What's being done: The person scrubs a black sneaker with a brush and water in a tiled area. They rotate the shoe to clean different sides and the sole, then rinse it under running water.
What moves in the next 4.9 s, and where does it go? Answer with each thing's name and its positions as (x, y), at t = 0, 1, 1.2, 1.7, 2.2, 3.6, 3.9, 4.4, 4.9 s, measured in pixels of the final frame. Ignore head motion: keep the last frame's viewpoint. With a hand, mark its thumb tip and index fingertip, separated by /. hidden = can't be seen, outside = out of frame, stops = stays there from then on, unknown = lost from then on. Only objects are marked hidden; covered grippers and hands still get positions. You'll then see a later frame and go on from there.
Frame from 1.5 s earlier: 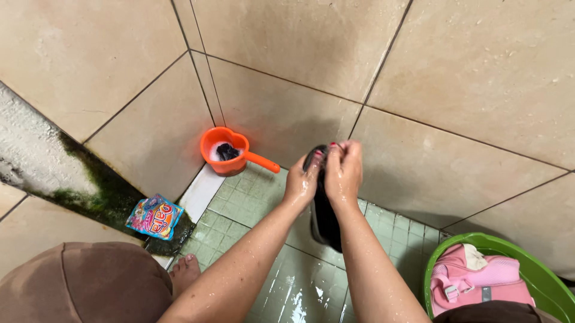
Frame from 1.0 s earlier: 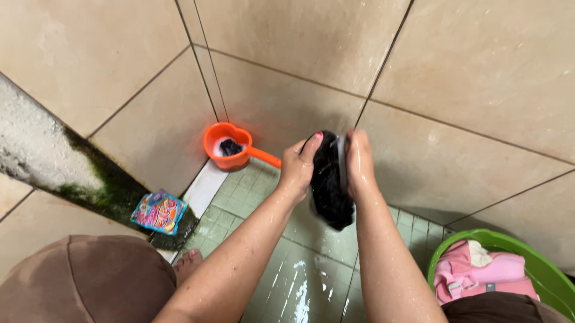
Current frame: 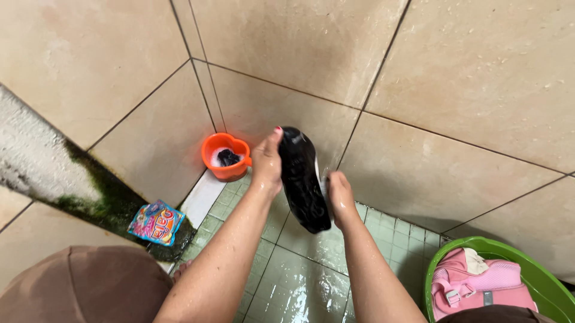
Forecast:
black sneaker with white stripe: (303, 179) (294, 157) (290, 144) (293, 144) (297, 139) (295, 120) (293, 116) (290, 133) (298, 142)
wooden scrub brush: (328, 193) (347, 193) (336, 192) (323, 186) (323, 192) (323, 185) (313, 182) (318, 177) (324, 177)
left hand: (282, 133)/(292, 138) (258, 143)/(299, 140) (273, 148)/(306, 148) (289, 150)/(308, 157) (293, 150)/(296, 148) (296, 136)/(281, 125) (290, 128)/(274, 121) (297, 145)/(281, 139) (304, 151)/(272, 145)
right hand: (332, 169)/(326, 176) (337, 168)/(339, 168) (326, 163)/(330, 168) (313, 169)/(312, 171) (317, 171)/(314, 179) (316, 167)/(315, 172) (306, 166)/(302, 165) (317, 158)/(312, 158) (329, 155)/(326, 156)

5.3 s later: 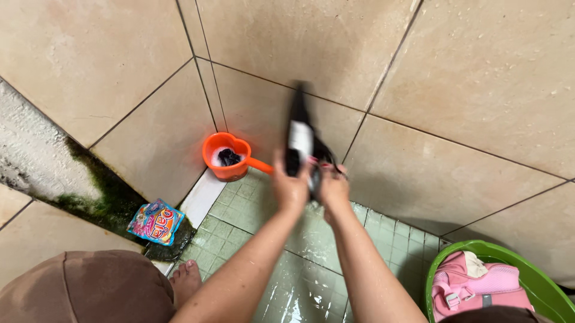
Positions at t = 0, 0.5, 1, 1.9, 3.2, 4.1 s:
black sneaker with white stripe: (304, 142) (280, 132) (300, 141) (304, 97) (317, 124) (329, 133)
wooden scrub brush: (316, 182) (313, 183) (329, 178) (327, 162) hidden hidden
left hand: (311, 157)/(276, 145) (292, 147)/(262, 144) (306, 149)/(286, 143) (290, 149)/(291, 139) (290, 143)/(305, 145) (303, 158)/(315, 156)
right hand: (328, 162)/(324, 163) (319, 164)/(317, 168) (327, 164)/(325, 167) (332, 148)/(326, 142) (314, 172)/(319, 167) (339, 160)/(342, 160)

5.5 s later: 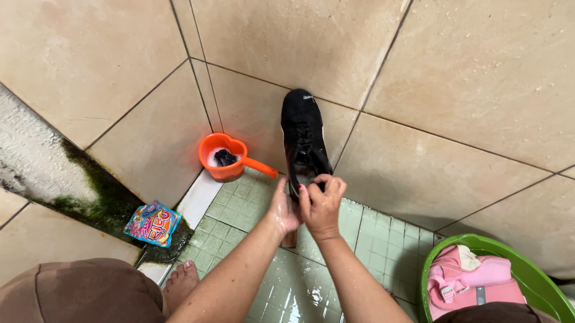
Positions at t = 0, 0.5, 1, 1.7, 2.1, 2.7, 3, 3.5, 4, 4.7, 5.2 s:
black sneaker with white stripe: (304, 142) (304, 146) (290, 147) (303, 163) (299, 168) (306, 159) (306, 140) (322, 128) (323, 147) (308, 172) (322, 207)
left hand: (285, 173)/(310, 178) (304, 184)/(295, 168) (291, 191)/(291, 172) (300, 198)/(297, 182) (287, 176)/(307, 181) (316, 161)/(306, 165) (284, 152)/(312, 154) (292, 142)/(320, 143) (299, 162)/(319, 162) (268, 155)/(295, 153) (330, 179)/(305, 161)
right hand: (301, 189)/(307, 192) (316, 193)/(316, 189) (316, 182)/(315, 170) (310, 196)/(313, 189) (305, 188)/(312, 186) (334, 154)/(341, 167) (340, 148)/(326, 150) (358, 147)/(327, 142) (341, 160)/(328, 160) (336, 179)/(335, 175) (371, 128)/(382, 104)

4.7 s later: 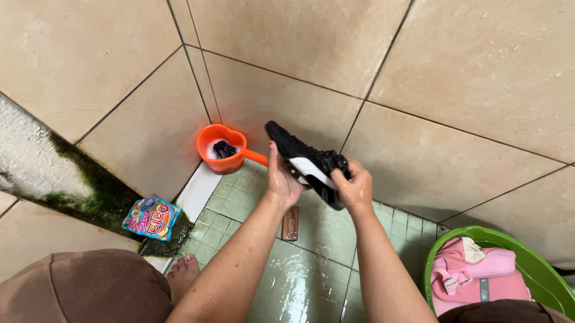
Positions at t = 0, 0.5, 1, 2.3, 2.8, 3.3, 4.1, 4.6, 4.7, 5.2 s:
black sneaker with white stripe: (309, 163) (323, 199) (335, 176) (270, 247) (264, 234) (272, 230) (292, 209) (279, 199) (298, 213) (310, 232)
wooden scrub brush: (290, 223) (290, 223) (290, 223) hidden (288, 216) (312, 235) (311, 217) (295, 216) (318, 214) (328, 209)
left hand: (268, 147)/(295, 144) (331, 170)/(306, 152) (350, 124)/(315, 112) (247, 238)/(263, 238) (252, 215)/(253, 218) (258, 213)/(267, 215) (273, 226)/(289, 206) (276, 230)/(288, 206) (287, 239)/(300, 220) (297, 247)/(303, 227)
right hand: (337, 170)/(337, 166) (374, 118)/(386, 92) outside (285, 218)/(281, 212) (290, 217)/(288, 208) (311, 233)/(319, 224) (314, 202)/(321, 203) (297, 196)/(306, 192) (319, 182)/(328, 182) (324, 187)/(336, 182)

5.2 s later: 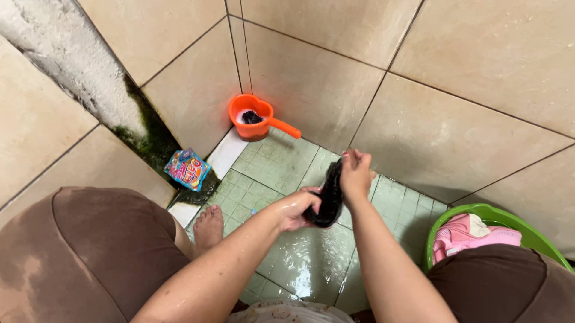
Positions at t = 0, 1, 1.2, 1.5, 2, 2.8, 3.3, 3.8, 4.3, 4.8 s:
black sneaker with white stripe: (328, 195) (319, 174) (312, 156) (322, 170) (310, 192) (314, 187) (294, 197) (327, 167) (332, 186) (324, 178)
wooden scrub brush: (351, 161) hidden hidden hidden hidden hidden hidden hidden (354, 185) (349, 180)
left hand: (316, 206)/(321, 191) (303, 166)/(324, 170) (289, 162)/(312, 169) (286, 165)/(314, 172) (315, 186)/(312, 180) (295, 173)/(298, 175) (298, 189)/(294, 177) (297, 169)/(316, 171) (318, 190)/(335, 194) (303, 186)/(325, 190)
right hand: (344, 156)/(355, 154) (318, 166)/(328, 161) (298, 172)/(306, 168) (299, 173)/(308, 170) (307, 167)/(311, 162) (292, 164)/(294, 164) (302, 164)/(306, 161) (294, 168)/(302, 162) (365, 164)/(353, 168) (361, 166)/(345, 166)

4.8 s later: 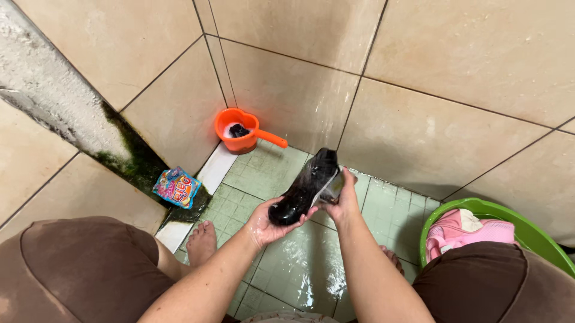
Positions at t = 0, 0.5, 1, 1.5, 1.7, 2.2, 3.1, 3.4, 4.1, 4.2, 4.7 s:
black sneaker with white stripe: (305, 187) (292, 181) (296, 186) (282, 208) (281, 217) (292, 207) (291, 184) (293, 184) (282, 142) (277, 148) (277, 136)
wooden scrub brush: (332, 187) (319, 165) (306, 166) (322, 209) (327, 222) (306, 254) stops
left hand: (284, 196)/(307, 199) (302, 188)/(295, 188) (298, 193)/(291, 195) (281, 219)/(275, 209) (276, 235)/(271, 209) (299, 224)/(284, 190) (299, 179)/(281, 163) (280, 168)/(290, 173) (261, 151)/(292, 156) (270, 150)/(296, 156) (259, 144)/(288, 143)
right hand: (345, 171)/(329, 172) (314, 151)/(332, 153) (298, 169)/(307, 160) (327, 171)/(335, 160) (323, 197)/(332, 196) (310, 173)/(327, 159) (301, 190)/(298, 182) (295, 175)/(294, 173) (318, 147)/(302, 152) (304, 149)/(296, 148) (307, 143)/(287, 151)

